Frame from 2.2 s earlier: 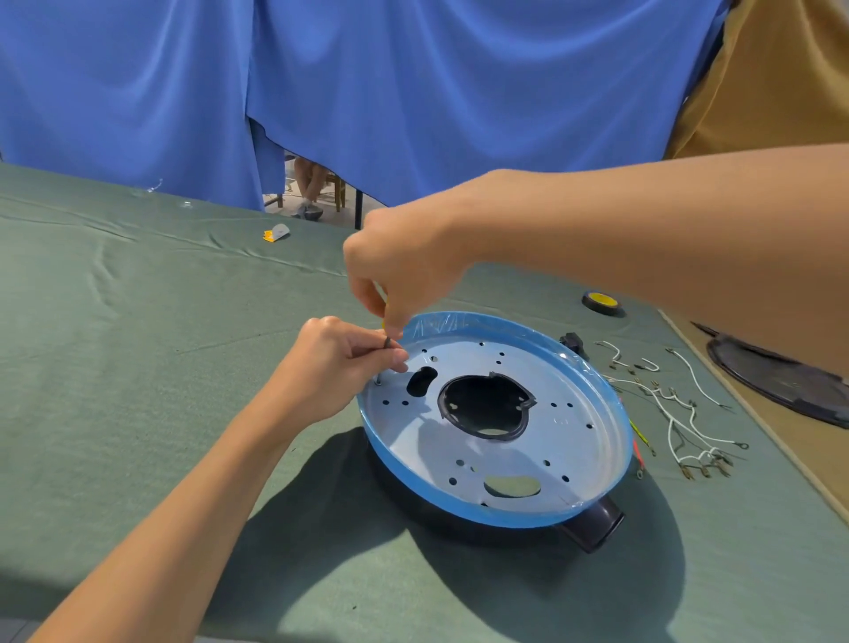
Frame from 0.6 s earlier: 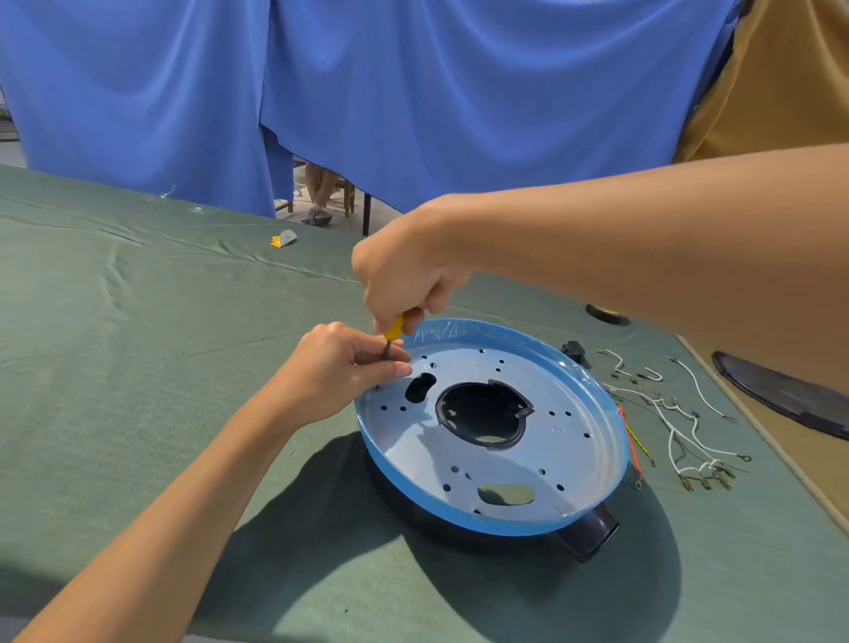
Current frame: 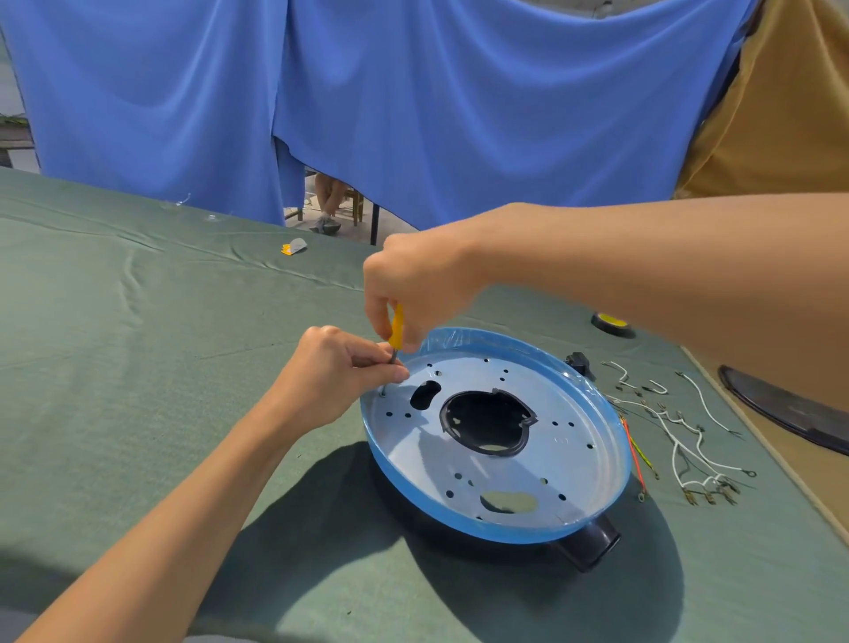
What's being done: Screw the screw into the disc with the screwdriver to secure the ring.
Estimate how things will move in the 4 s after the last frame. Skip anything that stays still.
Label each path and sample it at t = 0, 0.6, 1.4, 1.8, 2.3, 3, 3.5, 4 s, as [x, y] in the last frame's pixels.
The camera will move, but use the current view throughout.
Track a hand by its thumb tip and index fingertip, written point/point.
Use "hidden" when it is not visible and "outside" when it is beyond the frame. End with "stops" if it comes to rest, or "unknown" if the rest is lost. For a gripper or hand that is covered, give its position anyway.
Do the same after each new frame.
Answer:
yellow-handled screwdriver: [397, 331] [392, 353] [406, 333] [407, 338] [393, 339] [408, 342] [390, 345] [401, 338]
left hand: [396, 376]/[398, 365] [394, 373]/[399, 381] [399, 367]/[402, 378] [398, 366]/[400, 383] [398, 366]/[401, 381] [381, 357]/[405, 348] [368, 345]/[375, 386] [369, 404]/[378, 428]
right hand: [392, 349]/[390, 340] [387, 337]/[398, 334] [398, 339]/[413, 348] [395, 336]/[408, 350] [392, 335]/[421, 326] [399, 333]/[417, 338] [376, 318]/[405, 334] [401, 344]/[402, 340]

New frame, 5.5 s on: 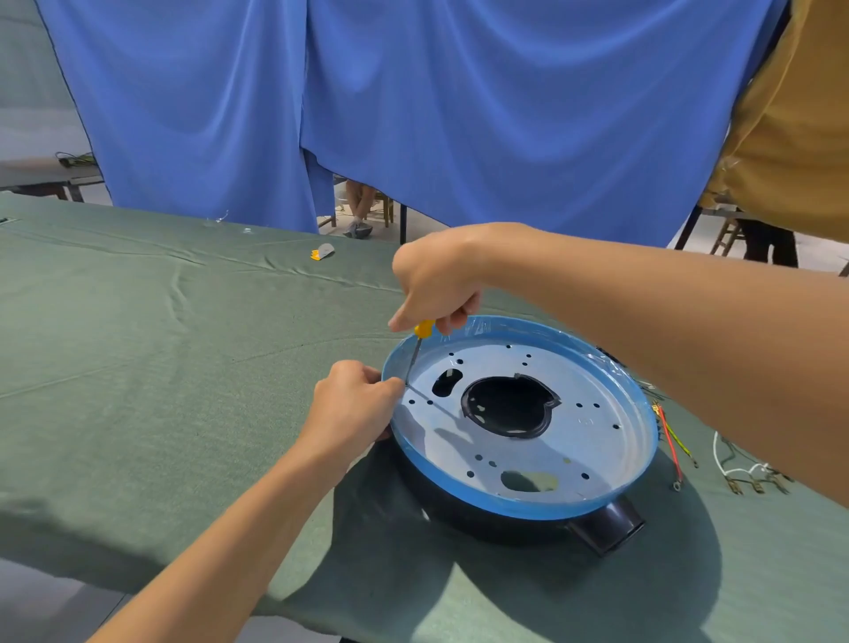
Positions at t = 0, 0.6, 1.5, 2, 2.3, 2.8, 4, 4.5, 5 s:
blue metal disc with attached black ring: [519, 419] [519, 424] [515, 420] [512, 418] [518, 413] [516, 400] [517, 405] stops
yellow-handled screwdriver: [423, 329] [406, 329] [690, 421] [669, 423] [676, 428] [669, 419] [457, 304] [445, 293] [435, 298]
small silver screw: [405, 383] [405, 385] hidden hidden hidden hidden [412, 360] stops
left hand: [389, 389]/[391, 406] [383, 392]/[387, 408] [401, 385]/[399, 384] [398, 386]/[401, 385] [413, 362]/[411, 371] [425, 310]/[425, 347] [417, 333]/[425, 359] [415, 333]/[422, 360] [418, 349]/[421, 367]
right hand: [395, 317]/[435, 314] [388, 320]/[397, 311] [632, 402]/[675, 448] [619, 432]/[618, 432] [625, 436]/[618, 434] [616, 419]/[620, 442] [441, 297]/[451, 306] [437, 307]/[430, 311] [429, 268]/[442, 290]

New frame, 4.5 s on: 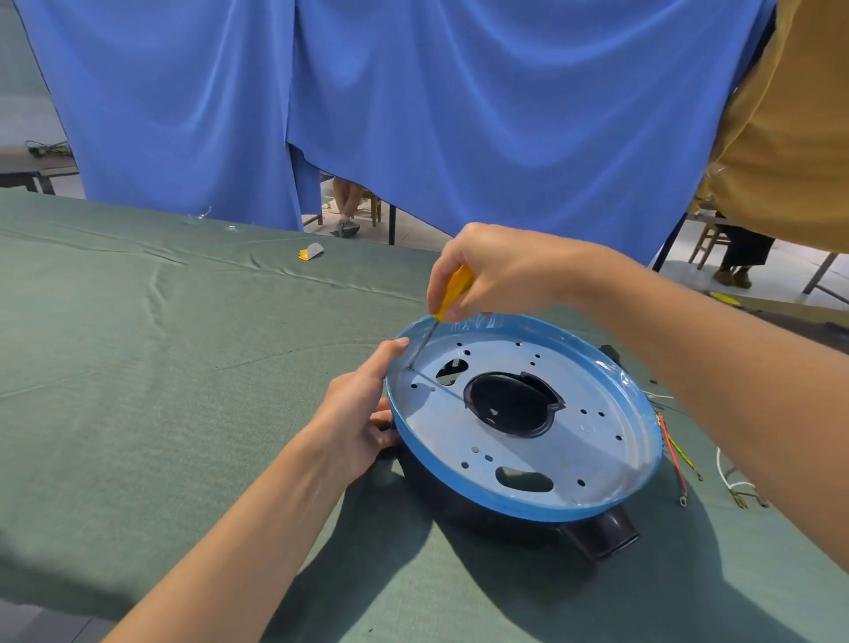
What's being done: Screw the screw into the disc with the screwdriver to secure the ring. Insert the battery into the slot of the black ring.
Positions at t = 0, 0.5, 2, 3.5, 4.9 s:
blue metal disc with attached black ring: [523, 418] [523, 420] [469, 276] [399, 361] [389, 349]
yellow-handled screwdriver: [448, 300] [437, 305] [645, 396] [598, 463] [598, 463]
left hand: [414, 341]/[420, 368] [416, 357]/[419, 376] [421, 251]/[439, 206] [415, 382]/[390, 376] [478, 356]/[451, 362]
right hand: [438, 314]/[432, 318] [429, 272]/[444, 296] [625, 386]/[640, 390] [475, 402]/[469, 385] [490, 326]/[483, 316]

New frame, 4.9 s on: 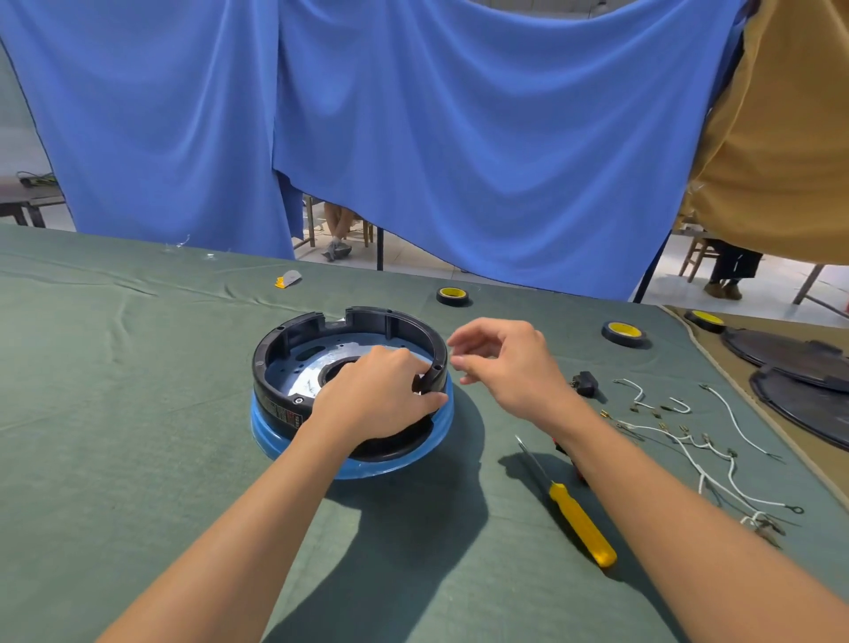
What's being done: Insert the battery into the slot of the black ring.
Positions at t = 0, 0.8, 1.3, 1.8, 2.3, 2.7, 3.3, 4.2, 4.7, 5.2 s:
small silver screw: [503, 406] [503, 406] [503, 406] [503, 406] [502, 398] [504, 381] [490, 414] hidden hidden hidden
left hand: [446, 391]/[418, 398] [446, 390]/[419, 398] [445, 388]/[421, 395] [442, 387]/[443, 355] [441, 388]/[441, 360] [471, 431]/[431, 369] [445, 438]/[434, 363] [439, 394]/[417, 329] [455, 404]/[428, 344] [436, 383]/[419, 349]
right hand: [457, 360]/[449, 350] [476, 344]/[441, 338] [460, 365]/[428, 359] [525, 372]/[508, 373] [513, 396]/[507, 394] [515, 382]/[499, 379] [467, 420]/[474, 397] [469, 422]/[473, 399] [448, 418]/[447, 417] [448, 435]/[450, 426]

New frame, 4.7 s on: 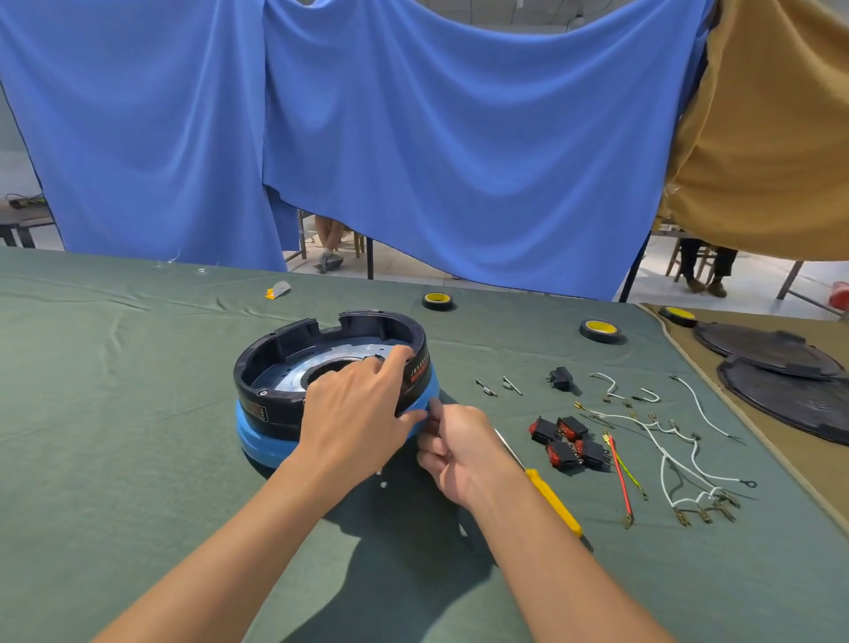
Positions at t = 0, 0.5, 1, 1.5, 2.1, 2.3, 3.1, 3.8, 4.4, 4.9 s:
blue metal disc with attached black ring: [336, 387] [333, 387] [334, 387] [340, 381] [349, 321] [351, 328] [385, 397] [407, 403] [411, 406] [413, 409]
small silver screw: hidden hidden hidden hidden [492, 343] [467, 342] [366, 338] [335, 330] [335, 342] [334, 341]
left hand: [433, 398]/[406, 343] [416, 379]/[398, 349] [408, 401]/[396, 368] [419, 428]/[391, 355] [380, 294]/[322, 232] [331, 264]/[316, 248] [305, 326]/[319, 359] [327, 336]/[354, 359] stops
right hand: [429, 413]/[428, 411] [430, 429]/[430, 419] [433, 433]/[426, 422] [433, 425]/[426, 416] [466, 303]/[456, 313] [475, 332]/[452, 301] [362, 316]/[373, 324] [356, 322]/[355, 328] [352, 334]/[345, 343] [351, 337]/[347, 343]

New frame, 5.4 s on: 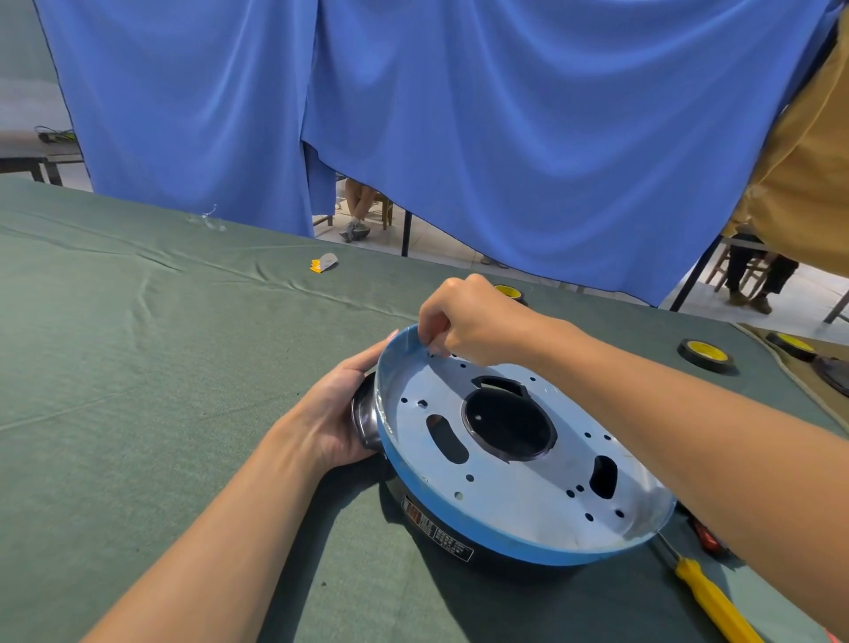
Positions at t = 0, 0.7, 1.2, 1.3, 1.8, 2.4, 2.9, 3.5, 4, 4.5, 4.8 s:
right hand: [436, 342]/[424, 344] [441, 343]/[431, 347] [446, 336]/[444, 347] [441, 344]/[438, 351] [419, 339]/[447, 354] [450, 330]/[441, 346] [413, 341]/[449, 351] [424, 345]/[439, 353] [416, 345]/[433, 350] [409, 340]/[437, 360] [422, 316]/[444, 331]

